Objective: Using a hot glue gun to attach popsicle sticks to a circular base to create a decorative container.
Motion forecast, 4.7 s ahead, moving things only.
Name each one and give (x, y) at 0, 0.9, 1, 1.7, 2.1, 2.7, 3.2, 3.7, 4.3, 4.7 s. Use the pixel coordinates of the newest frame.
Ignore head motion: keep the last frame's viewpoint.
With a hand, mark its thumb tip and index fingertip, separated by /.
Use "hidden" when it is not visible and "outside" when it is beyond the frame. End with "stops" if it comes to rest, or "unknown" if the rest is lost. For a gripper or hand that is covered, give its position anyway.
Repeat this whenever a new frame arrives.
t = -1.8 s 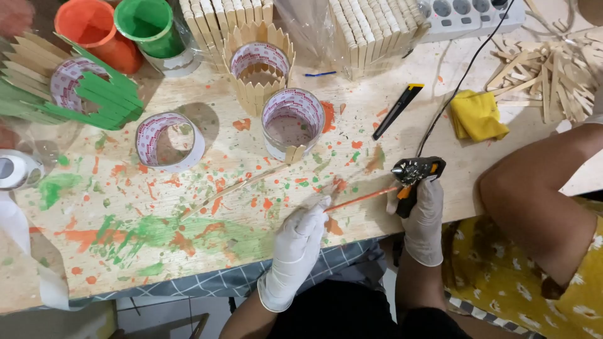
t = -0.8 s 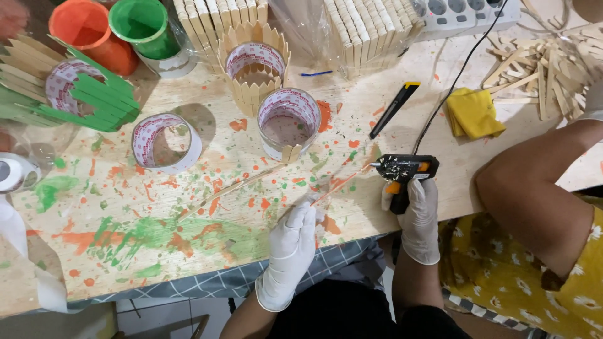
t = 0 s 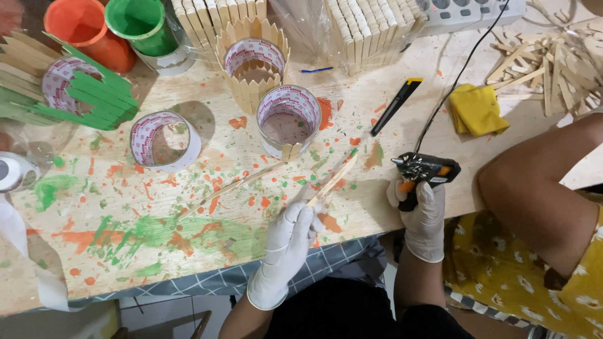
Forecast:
black hot glue gun: (425, 171) (403, 185) (402, 185) (398, 183) (410, 160) (373, 137) (356, 140) stops
popsicle stick painted orange on one side: (333, 181) (325, 187) (326, 187) (327, 189) (325, 185) (326, 179) (327, 182) (330, 196) (331, 205) (329, 204)
left hand: (307, 210)/(322, 210) (292, 212)/(303, 222) (292, 212)/(302, 222) (293, 213)/(302, 222) (296, 210)/(305, 223) (302, 207)/(312, 218) (300, 208)/(311, 217) (293, 218)/(303, 230) (293, 220)/(304, 231) (292, 217)/(298, 232)
right hand: (422, 184)/(404, 188) (397, 191)/(400, 179) (388, 194)/(397, 178) (390, 190)/(396, 180) (401, 175)/(391, 185) (374, 170)/(392, 140) (369, 164)/(377, 138) (359, 186)/(361, 166) (361, 189)/(363, 182) (364, 189)/(362, 182)

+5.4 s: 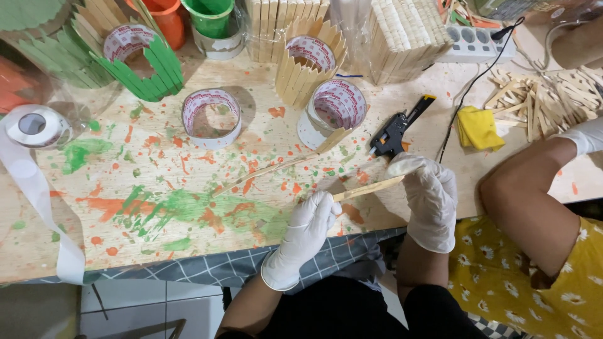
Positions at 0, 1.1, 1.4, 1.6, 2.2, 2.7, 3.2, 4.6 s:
popsicle stick painted orange on one side: (368, 188) (370, 186) (370, 187) (371, 189) (375, 153) (354, 151) (353, 147) (350, 141)
left hand: (331, 198)/(335, 212) (332, 200)/(336, 215) (331, 201)/(335, 217) (331, 203)/(334, 220) (326, 199)/(339, 199) (332, 204)/(346, 203) stops
right hand: (408, 167)/(401, 167) (439, 151)/(413, 143) (416, 179)/(414, 149) (391, 190)/(403, 167) (385, 155)/(402, 139) (367, 151)/(373, 136) (358, 144)/(365, 131) (365, 133)/(364, 124)

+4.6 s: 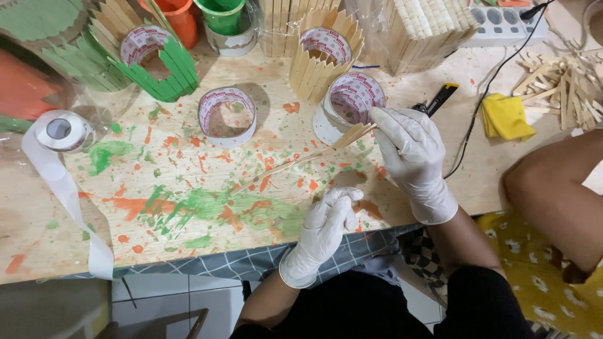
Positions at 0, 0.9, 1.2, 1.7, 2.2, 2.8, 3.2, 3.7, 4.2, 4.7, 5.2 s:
right hand: (375, 125)/(373, 116) (376, 125)/(372, 115) (377, 125)/(372, 115) (378, 126)/(376, 113) (375, 125)/(374, 112) (375, 127)/(374, 128) (372, 133)/(373, 128) (366, 135)/(374, 125) (361, 134)/(376, 127) (356, 146)/(392, 103) (352, 141)/(355, 115)

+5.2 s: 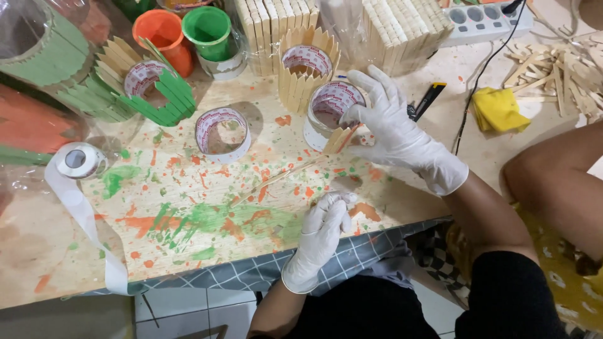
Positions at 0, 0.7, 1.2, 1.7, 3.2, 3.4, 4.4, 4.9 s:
popsicle stick painted orange on one side: (348, 139) (345, 139) (347, 138) (347, 138) (346, 138) (342, 139) (337, 137) (336, 137)
right hand: (342, 149)/(342, 125) (345, 152)/(342, 120) (344, 145)/(338, 117) (343, 138)/(342, 123) (341, 145)/(328, 108) (337, 143)/(335, 102) (336, 140)/(355, 122) (332, 141)/(349, 119)

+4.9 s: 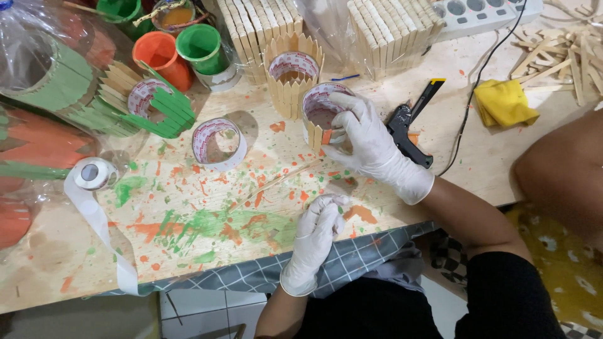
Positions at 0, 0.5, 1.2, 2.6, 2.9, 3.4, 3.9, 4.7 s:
black hot glue gun: (401, 131) (401, 131) (401, 131) (401, 131) (401, 131) (398, 132) (421, 129) (412, 192)
plain wooden popsicle stick: hidden hidden hidden (493, 138) (380, 190) (369, 181) (352, 169) (367, 176)
left hand: (334, 205)/(346, 201) (334, 206)/(347, 202) (330, 205)/(344, 202) (345, 208)/(358, 211) (372, 212)/(366, 209) (350, 208)/(354, 216) (338, 202)/(345, 211) (355, 205)/(350, 210)
right hand: (321, 146)/(335, 124) (322, 144)/(338, 125) (326, 157)/(334, 97) (481, 164)/(515, 143) (364, 207)/(379, 180) (397, 160)/(424, 123) (428, 158)/(432, 129) (407, 206)/(412, 190)

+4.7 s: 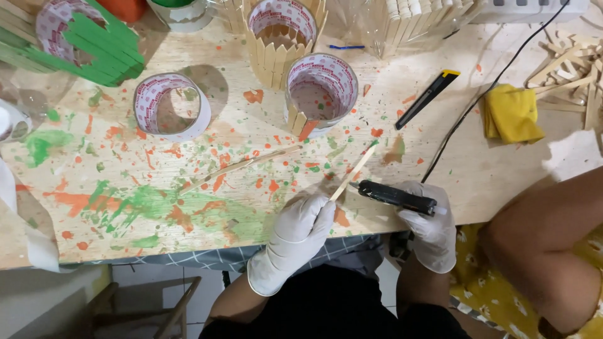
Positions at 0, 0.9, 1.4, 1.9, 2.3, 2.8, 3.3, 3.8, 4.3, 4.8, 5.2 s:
black hot glue gun: (396, 197) (397, 194) (398, 192) (396, 190) (393, 191) (391, 193) (388, 190) (388, 188) (388, 184) (395, 181) (399, 177)
left hand: (333, 204)/(326, 208) (335, 204)/(330, 205) (333, 204)/(328, 207) (332, 206)/(326, 206) (329, 207)/(324, 213) (332, 212)/(324, 222) stops
right hand: (386, 206)/(395, 190) (387, 198)/(395, 184) (387, 197)/(398, 178) (388, 201)/(397, 183) (387, 198)/(401, 177) (382, 198)/(397, 177) (375, 203)/(395, 173) (371, 199)/(389, 175) (379, 192)/(393, 178) (384, 193)/(396, 174) (387, 189)/(396, 177)

